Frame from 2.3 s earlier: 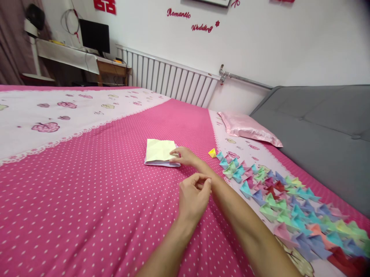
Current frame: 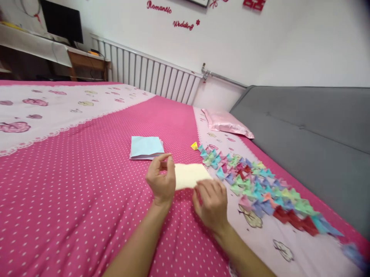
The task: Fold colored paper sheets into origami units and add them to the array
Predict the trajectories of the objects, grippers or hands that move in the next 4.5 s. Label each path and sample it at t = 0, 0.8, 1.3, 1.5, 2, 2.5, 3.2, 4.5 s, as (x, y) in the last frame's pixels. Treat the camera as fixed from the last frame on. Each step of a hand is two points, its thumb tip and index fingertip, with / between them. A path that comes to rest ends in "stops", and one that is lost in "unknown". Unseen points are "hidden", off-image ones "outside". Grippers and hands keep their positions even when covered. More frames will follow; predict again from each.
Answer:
pale yellow paper sheet: (191, 175) (198, 213) (196, 208) (196, 208) (196, 208) (196, 208) (195, 190) (198, 187)
left hand: (170, 160)/(170, 156) (157, 255)/(148, 221) (160, 251)/(150, 221) (160, 251)/(151, 221) (159, 252)/(150, 223) (155, 249)/(149, 221) unknown
right hand: (196, 190)/(190, 189) (199, 257)/(212, 222) (199, 254)/(212, 221) (199, 255)/(212, 220) (201, 254)/(215, 219) (211, 228)/(216, 203) (209, 173)/(206, 163) (200, 191)/(200, 174)

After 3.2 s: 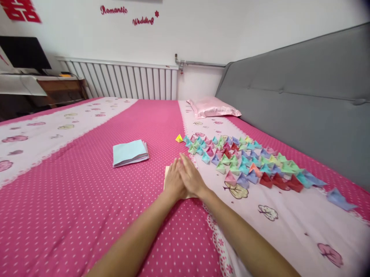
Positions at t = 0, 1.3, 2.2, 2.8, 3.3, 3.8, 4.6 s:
pale yellow paper sheet: (180, 182) (184, 179) (184, 185) (187, 185) (186, 165) (187, 169) (189, 177)
right hand: (181, 164)/(182, 154) (177, 183)/(178, 167) (198, 168)/(202, 160) (197, 174)/(200, 163) (199, 162)/(208, 149) (194, 168)/(195, 157) (206, 163)/(206, 153)

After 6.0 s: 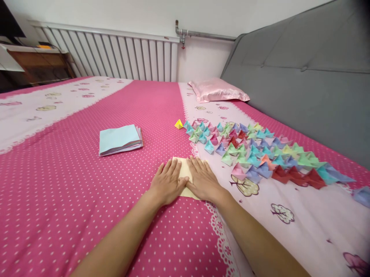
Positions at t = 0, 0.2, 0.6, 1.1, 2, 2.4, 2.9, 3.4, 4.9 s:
pale yellow paper sheet: (186, 177) (187, 178) (189, 178) (189, 177) (180, 171) (179, 157) (183, 159) (183, 155) (180, 150)
left hand: (186, 177)/(181, 163) (189, 189)/(177, 164) (178, 160)/(172, 157) (176, 157)/(176, 167) (178, 168)/(174, 156) (176, 157)/(170, 148) (179, 160)/(176, 147) (179, 159)/(179, 153) (172, 154)/(173, 150)
right hand: (184, 178)/(187, 160) (190, 169)/(196, 156) (202, 156)/(204, 153) (211, 146)/(207, 152) (201, 152)/(203, 150) (188, 159)/(187, 156) (193, 158)/(194, 149) (191, 160)/(189, 154) (202, 152)/(198, 153)

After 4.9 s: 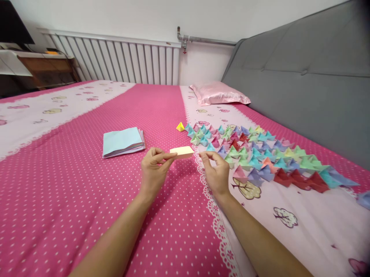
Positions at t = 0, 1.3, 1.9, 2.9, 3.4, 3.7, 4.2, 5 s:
pale yellow paper sheet: (182, 152) (186, 152) (184, 167) (176, 155) (169, 158) (172, 157) (176, 151) (175, 149)
left hand: (174, 156)/(176, 152) (187, 168)/(177, 139) (186, 164)/(183, 150) (184, 158)/(181, 149) (172, 157)/(171, 151) (175, 159)/(178, 155) (184, 165)/(187, 158) (178, 158)/(181, 156)
right hand: (203, 154)/(200, 155) (195, 158)/(193, 163) (195, 159)/(193, 154) (197, 158)/(196, 156) (190, 172)/(178, 162) (185, 171)/(180, 165) (189, 163)/(187, 169) (191, 161)/(196, 157)

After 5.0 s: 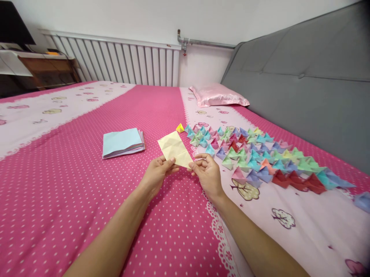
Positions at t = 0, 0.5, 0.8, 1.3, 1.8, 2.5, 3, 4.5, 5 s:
pale yellow paper sheet: (175, 150) (176, 151) (186, 161) (192, 164) (185, 156) (183, 153) (186, 153) (182, 154) (182, 151)
left hand: (178, 159)/(180, 157) (180, 160)/(179, 157) (187, 168)/(186, 163) (183, 167)/(184, 159) (178, 156)/(180, 154) (180, 161)/(183, 158) (184, 165)/(185, 159) (184, 163)/(182, 166) (180, 160)/(179, 158)
right hand: (191, 162)/(196, 158) (189, 164)/(193, 158) (191, 163)/(191, 155) (193, 165)/(193, 161) (193, 163)/(195, 156) (192, 161)/(189, 161) (193, 162)/(203, 161) (194, 159)/(195, 156) (201, 154)/(192, 157)

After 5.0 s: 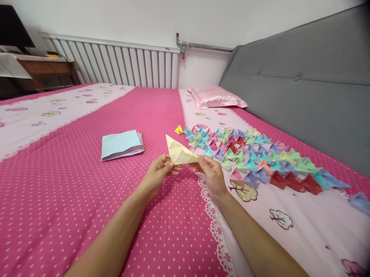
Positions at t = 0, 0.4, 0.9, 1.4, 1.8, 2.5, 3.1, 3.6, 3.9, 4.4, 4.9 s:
pale yellow paper sheet: (180, 153) (181, 168) (185, 175) (187, 172) (192, 172) (190, 174) (186, 171) (184, 170) (182, 173) (181, 170) (179, 175)
left hand: (179, 162)/(177, 160) (177, 166)/(178, 168) (178, 170)/(181, 172) (179, 164)/(180, 162) (185, 166)/(181, 165) (197, 191)/(193, 158) (181, 166)/(185, 158) (184, 168)/(184, 159) (184, 168)/(185, 164) (180, 164)/(178, 158) (181, 162)/(175, 151)
right hand: (199, 156)/(191, 159) (196, 161)/(189, 158) (192, 167)/(188, 161) (187, 172)/(186, 160) (186, 171)/(188, 162) (194, 170)/(189, 162) (194, 169)/(185, 160) (186, 169)/(183, 165) (184, 174)/(184, 173) (189, 165)/(188, 156) (187, 167)/(186, 169)

